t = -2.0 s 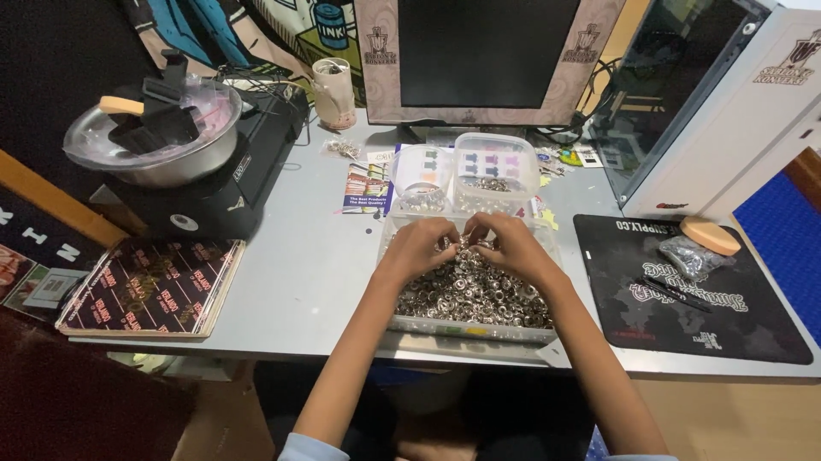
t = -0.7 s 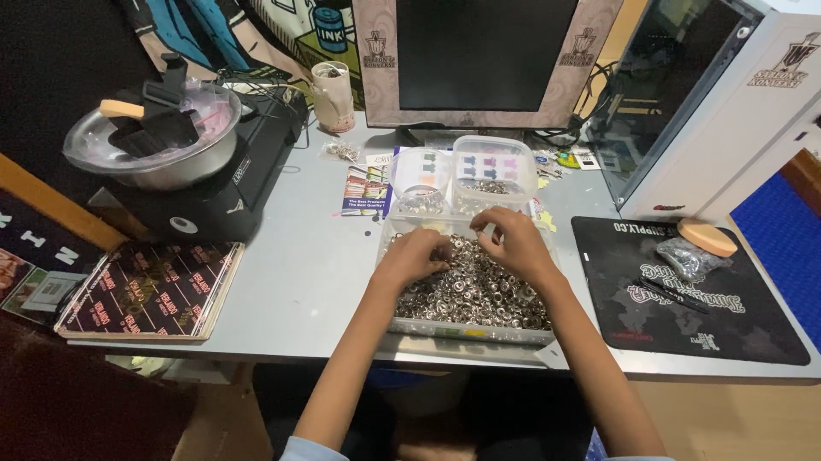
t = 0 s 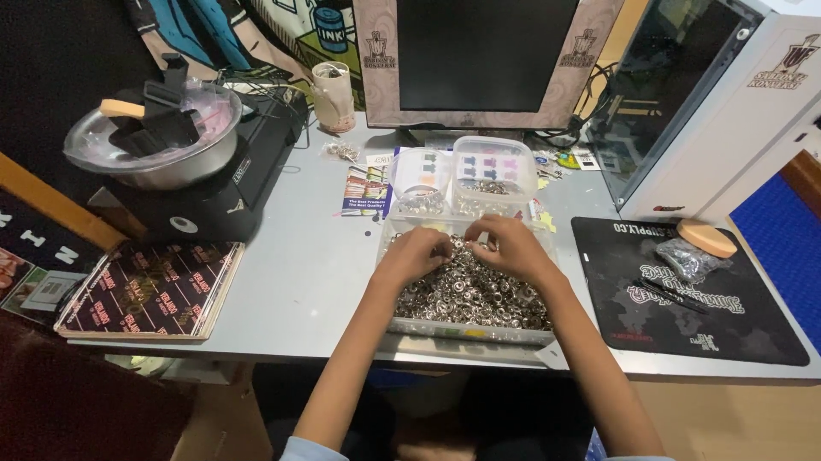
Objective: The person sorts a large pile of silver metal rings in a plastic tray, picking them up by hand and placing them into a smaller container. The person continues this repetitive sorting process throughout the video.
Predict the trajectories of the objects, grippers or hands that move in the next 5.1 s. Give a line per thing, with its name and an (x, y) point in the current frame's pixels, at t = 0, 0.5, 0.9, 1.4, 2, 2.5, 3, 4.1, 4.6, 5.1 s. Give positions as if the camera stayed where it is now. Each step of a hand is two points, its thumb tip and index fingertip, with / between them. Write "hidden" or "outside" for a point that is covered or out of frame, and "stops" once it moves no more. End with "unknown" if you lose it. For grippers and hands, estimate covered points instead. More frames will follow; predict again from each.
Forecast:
small silver metal ring: hidden hidden (459, 245) (460, 244) (459, 243) (480, 220) hidden hidden hidden hidden
left hand: (446, 263)/(447, 259) (437, 257)/(440, 253) (450, 255)/(448, 250) (455, 251)/(454, 247) (454, 252)/(449, 244) (451, 267)/(450, 256) (443, 268)/(448, 262) (450, 287)/(445, 265) (467, 270)/(455, 265) (449, 262)/(451, 255)
right hand: (470, 246)/(466, 241) (485, 253)/(485, 247) (471, 251)/(462, 243) (469, 252)/(458, 240) (469, 251)/(458, 244) (486, 227)/(476, 214) (489, 227)/(487, 197) (480, 277)/(489, 279) (468, 256)/(459, 248) (472, 253)/(462, 248)

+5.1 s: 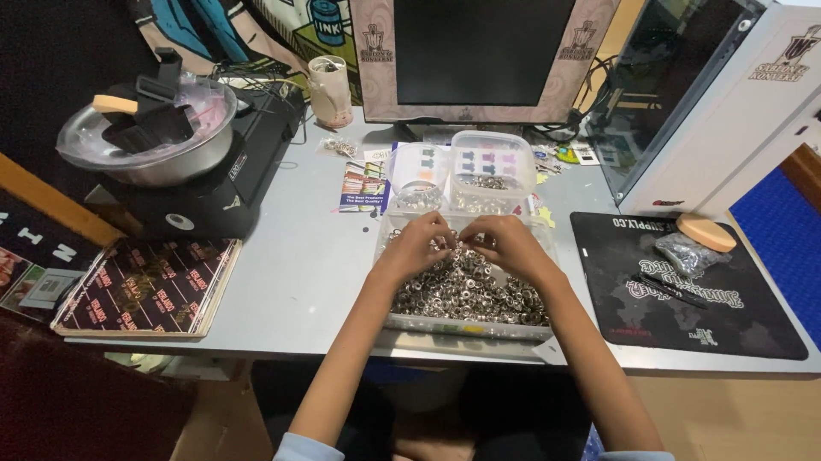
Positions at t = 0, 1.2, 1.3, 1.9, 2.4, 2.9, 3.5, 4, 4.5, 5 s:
small silver metal ring: (458, 241) (421, 198) (420, 192) hidden hidden hidden hidden hidden hidden hidden
small silver metal ring: hidden hidden hidden hidden hidden (467, 236) (459, 209) (459, 207) hidden hidden
left hand: (447, 259)/(449, 252) (420, 205)/(422, 201) (417, 196)/(419, 190) (427, 211)/(436, 189) (446, 228)/(471, 211) (458, 231)/(465, 213) (455, 208)/(459, 203) (457, 207)/(458, 201) (430, 204)/(431, 179) (429, 199)/(436, 197)
right hand: (470, 250)/(460, 245) (464, 252)/(459, 245) (459, 266)/(463, 264) (472, 284)/(471, 278) (474, 260)/(475, 253) (465, 241)/(464, 233) (469, 213)/(463, 206) (469, 208)/(463, 201) (465, 222)/(458, 217) (445, 292)/(440, 273)

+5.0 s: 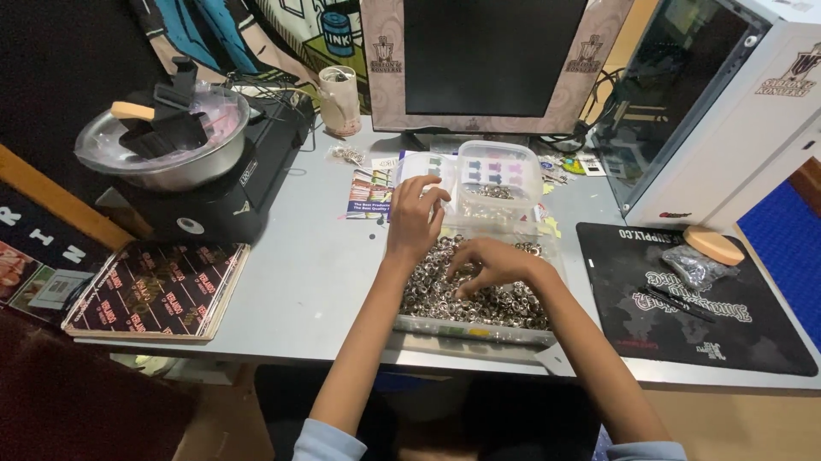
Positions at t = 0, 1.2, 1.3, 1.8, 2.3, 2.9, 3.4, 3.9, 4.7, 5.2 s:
small silver metal ring: hidden hidden hidden hidden hidden hidden (469, 247) (468, 226) (486, 205) hidden
left hand: (437, 205)/(444, 203) (455, 234)/(461, 228) (456, 231)/(460, 225) (460, 234)/(461, 227) (457, 264)/(460, 252) (461, 271)/(463, 264) (458, 257)/(461, 251) (465, 235)/(462, 226) (467, 239)/(462, 234) (469, 253)/(466, 243)
right hand: (452, 298)/(447, 279) (473, 236)/(468, 227) (473, 233)/(467, 224) (470, 233)/(467, 225) (493, 207)/(491, 195) (481, 260)/(501, 258) (472, 252)/(467, 245) (472, 230)/(470, 221) (483, 210)/(487, 204) (480, 234)/(474, 224)

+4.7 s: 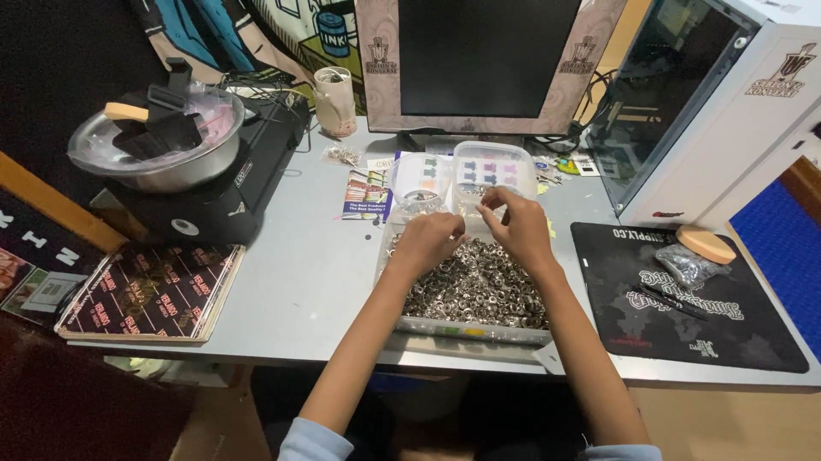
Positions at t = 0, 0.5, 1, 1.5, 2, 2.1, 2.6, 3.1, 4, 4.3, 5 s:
handful of silver metal rings: hidden hidden hidden (466, 293) (461, 264) (460, 255) hidden hidden hidden hidden hidden
small silver metal ring: hidden hidden hidden hidden hidden hidden hidden (455, 246) (454, 214) (452, 215) hidden
left hand: (462, 239)/(457, 234) (464, 253)/(461, 243) (455, 280)/(425, 261) (485, 309)/(430, 302) (481, 283)/(446, 257) (470, 270)/(449, 252) (456, 236)/(464, 233) (431, 233)/(447, 227) (438, 229)/(448, 220) (449, 222)/(449, 213) (407, 202)/(415, 185)
right hand: (477, 210)/(481, 204) (475, 234)/(469, 224) (500, 283)/(493, 270) (481, 295)/(488, 282) (465, 261)/(461, 263) (467, 255)/(463, 251) (485, 245)/(470, 230) (458, 251)/(453, 242) (463, 220)/(459, 215) (459, 217)/(457, 212) (476, 261)/(480, 256)

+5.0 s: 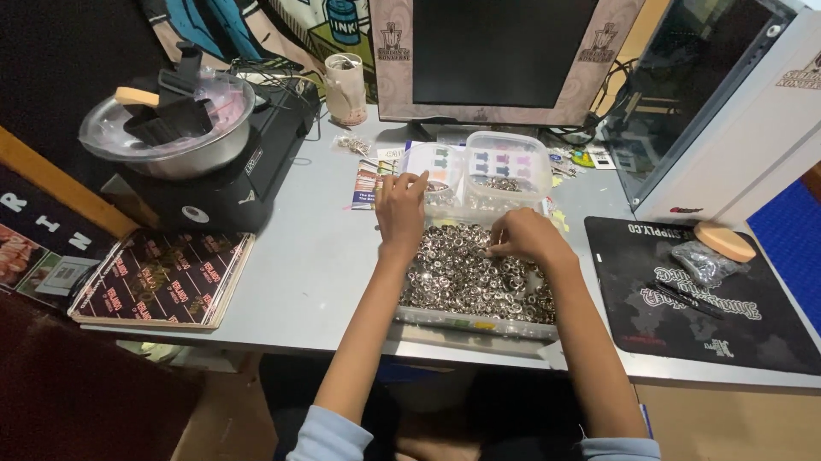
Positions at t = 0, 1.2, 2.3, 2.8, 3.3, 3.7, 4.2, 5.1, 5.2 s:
left hand: (419, 193)/(427, 176) (466, 212)/(470, 204) (430, 203)/(441, 185) (445, 210)/(456, 210) (447, 212)/(456, 214) (465, 223)/(466, 214) (468, 219)/(469, 213) (421, 199)/(436, 177) (424, 197)/(439, 182)
right hand: (489, 254)/(493, 250) (481, 212)/(468, 209) (482, 241)/(481, 238) (480, 246)/(477, 240) (480, 246)/(471, 240) (482, 228)/(474, 220) (480, 222)/(473, 214) (484, 251)/(478, 244) (484, 249)/(477, 241)

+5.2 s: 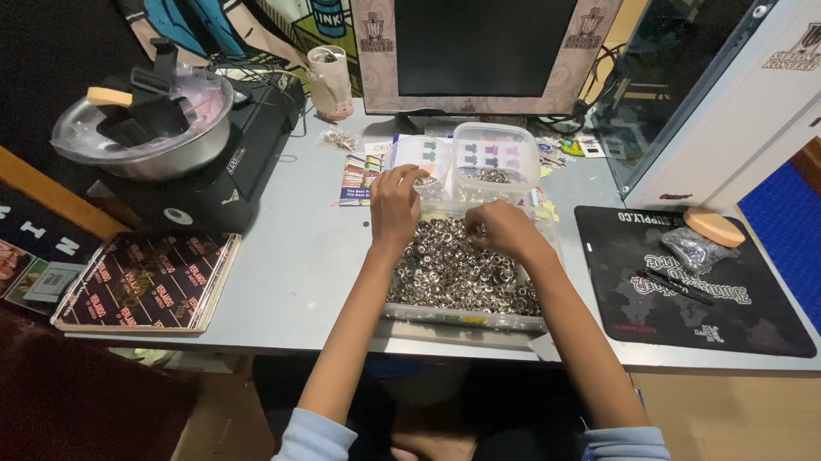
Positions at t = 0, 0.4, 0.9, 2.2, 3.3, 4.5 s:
left hand: (410, 192)/(425, 176) (448, 208)/(453, 200) (445, 203)/(449, 200) (443, 200)/(441, 200) (449, 230)/(453, 218) (446, 226)/(447, 224)
right hand: (473, 243)/(466, 235) (469, 217)/(463, 209) (464, 211)/(458, 205) (462, 247)/(457, 240) (468, 210)/(463, 203) (471, 228)/(479, 228)

